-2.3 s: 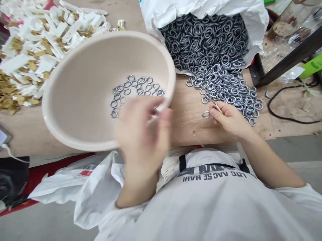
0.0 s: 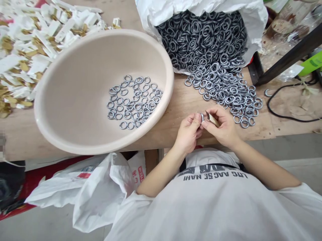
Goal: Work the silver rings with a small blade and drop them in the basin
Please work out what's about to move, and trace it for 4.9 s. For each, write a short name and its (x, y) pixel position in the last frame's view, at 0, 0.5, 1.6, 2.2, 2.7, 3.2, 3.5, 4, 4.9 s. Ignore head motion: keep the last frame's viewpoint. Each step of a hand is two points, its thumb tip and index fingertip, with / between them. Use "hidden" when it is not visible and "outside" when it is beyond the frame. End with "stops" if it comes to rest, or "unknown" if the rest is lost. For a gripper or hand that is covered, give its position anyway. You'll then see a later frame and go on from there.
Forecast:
small blade with cream handle: (212, 118) (209, 123) (211, 107) (216, 111) (203, 122) (212, 106) (215, 107) (209, 116) (212, 102)
handful of silver rings: (202, 120) (198, 122) (191, 125) (199, 119) (198, 120) (195, 125) (192, 127) (199, 128) (206, 134)
left hand: (203, 112)/(200, 124) (200, 112)/(197, 126) (192, 111)/(196, 116) (200, 110)/(200, 121) (198, 109)/(197, 124) (198, 115)/(200, 118) (194, 110)/(199, 117) (201, 112)/(202, 125) (204, 120)/(202, 134)
right hand: (202, 122)/(204, 117) (202, 125)/(207, 126) (201, 107)/(202, 111) (205, 114)/(205, 106) (199, 128)/(205, 130) (209, 108)/(213, 105) (205, 109)/(206, 117) (200, 119)/(201, 119) (207, 106)/(213, 113)

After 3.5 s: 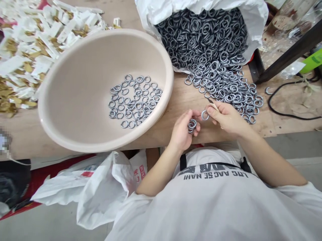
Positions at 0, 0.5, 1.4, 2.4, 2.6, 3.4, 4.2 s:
small blade with cream handle: (214, 106) (208, 115) (211, 101) (210, 104) (206, 121) (204, 90) (210, 116)
handful of silver rings: (192, 125) (199, 126) (205, 132) (200, 122) (198, 122) (183, 123) (198, 123)
left hand: (194, 109)/(199, 115) (200, 110)/(201, 123) (204, 118)/(201, 132) (200, 110)/(201, 125) (199, 108)/(198, 123) (186, 109)/(190, 111) (195, 109)/(198, 124)
right hand: (204, 108)/(206, 115) (200, 118)/(201, 117) (207, 104)/(213, 112) (204, 111)/(204, 115) (201, 124)/(210, 128) (202, 92)/(202, 94) (199, 121)/(201, 117)

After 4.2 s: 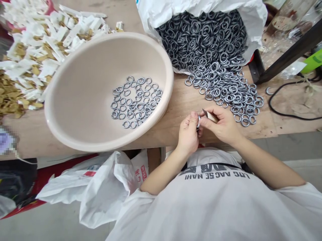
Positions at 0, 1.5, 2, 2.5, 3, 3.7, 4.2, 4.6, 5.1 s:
small blade with cream handle: (210, 116) (210, 118) (219, 112) (214, 121) (206, 125) (213, 111) (212, 115) (212, 119) (206, 124)
handful of silver rings: (198, 123) (197, 123) (204, 124) (205, 122) (201, 124) (200, 128) (199, 123) (202, 126) (199, 127)
left hand: (195, 109)/(198, 125) (191, 105)/(200, 116) (202, 113)/(203, 126) (202, 113)/(203, 127) (199, 108)/(200, 126) (200, 116)/(199, 130) (195, 110)/(200, 117) (201, 112)/(204, 124) (199, 112)/(199, 125)
right hand: (199, 121)/(201, 117) (201, 117)/(201, 117) (205, 117)/(208, 117) (202, 125)/(205, 119) (201, 130)/(210, 131) (199, 113)/(203, 115) (200, 115)/(203, 117) (201, 125)/(202, 114) (202, 128)/(211, 132)

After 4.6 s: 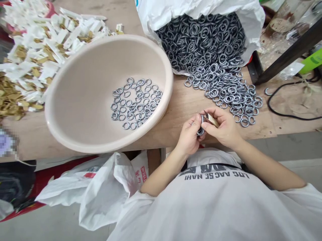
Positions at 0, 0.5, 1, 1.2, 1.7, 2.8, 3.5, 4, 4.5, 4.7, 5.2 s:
small blade with cream handle: (212, 120) (205, 125) (215, 97) (205, 91) (208, 123) (207, 125) (211, 100) (209, 116) (206, 122) (206, 122) (211, 94)
handful of silver rings: (202, 127) (199, 127) (198, 130) (188, 126) (200, 126) (200, 129) (191, 124) (200, 128) (199, 127) (200, 128) (187, 125)
left hand: (201, 113)/(204, 124) (199, 113)/(199, 125) (200, 118)/(199, 131) (188, 113)/(189, 117) (199, 110)/(201, 116) (199, 113)/(200, 125) (191, 110)/(193, 118) (199, 114)/(202, 123) (200, 111)/(199, 124) (202, 114)/(202, 126) (186, 113)/(187, 120)
right hand: (201, 125)/(202, 115) (202, 128)/(210, 132) (208, 100)/(212, 98) (206, 94)/(208, 90) (205, 122)/(200, 119) (200, 130)/(214, 133) (201, 103)/(205, 108) (196, 119)/(201, 113) (202, 127)/(210, 129) (203, 122)/(212, 126) (211, 98)/(215, 94)

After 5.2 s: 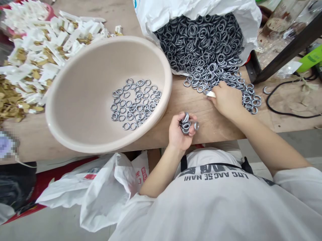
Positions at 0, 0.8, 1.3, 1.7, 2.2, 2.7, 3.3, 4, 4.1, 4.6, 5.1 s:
small blade with cream handle: (210, 94) (208, 111) (206, 117) (205, 120) (208, 121) (211, 115) (201, 120) (215, 118) (215, 116) (165, 78) (213, 92)
handful of silver rings: (186, 124) (199, 122) (200, 122) (199, 123) (201, 124) (188, 121) (183, 120) (200, 124) (200, 125) hidden hidden
left hand: (186, 113)/(186, 119) (199, 105)/(199, 116) (200, 106)/(199, 118) (201, 106)/(199, 118) (202, 108)/(200, 119) (190, 111)/(190, 120) (183, 114)/(187, 119) (200, 124)/(200, 124) (201, 125)/(201, 125) (131, 85)/(130, 95) (192, 105)/(179, 113)
right hand: (210, 97)/(214, 94) (197, 116)/(200, 107) (202, 121)/(204, 120) (202, 123)/(210, 126) (203, 124)/(212, 128) (203, 119)/(209, 112) (200, 123)/(199, 119) (210, 120)/(211, 119) (209, 118)/(211, 117) (148, 79)/(152, 76) (198, 91)/(199, 91)

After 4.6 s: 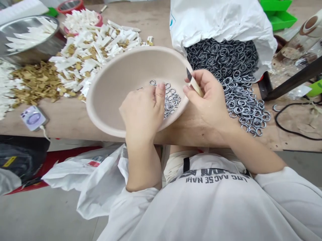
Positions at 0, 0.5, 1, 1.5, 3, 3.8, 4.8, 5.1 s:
small blade with cream handle: (194, 84) (232, 100) (234, 100) (235, 100) (230, 120) (216, 127) (227, 117) (234, 115)
handful of silver rings: hidden hidden hidden hidden (215, 118) (213, 120) (215, 125) (211, 123)
loose heap of silver rings: (242, 104) (242, 104) (237, 100) (230, 103) (235, 101) stops
left hand: (165, 85)/(160, 93) (213, 108)/(201, 113) (230, 84)/(228, 69) (219, 108)/(221, 103) (218, 113)/(216, 117) (215, 113)/(212, 120) (217, 118)/(217, 127) (214, 114)/(213, 120)
right hand: (182, 83)/(183, 81) (219, 98)/(219, 98) (239, 89)/(238, 78) (233, 102)/(227, 91) (218, 121)/(221, 116) (216, 127)/(222, 133) (221, 116)/(220, 120) (223, 113)/(222, 120)

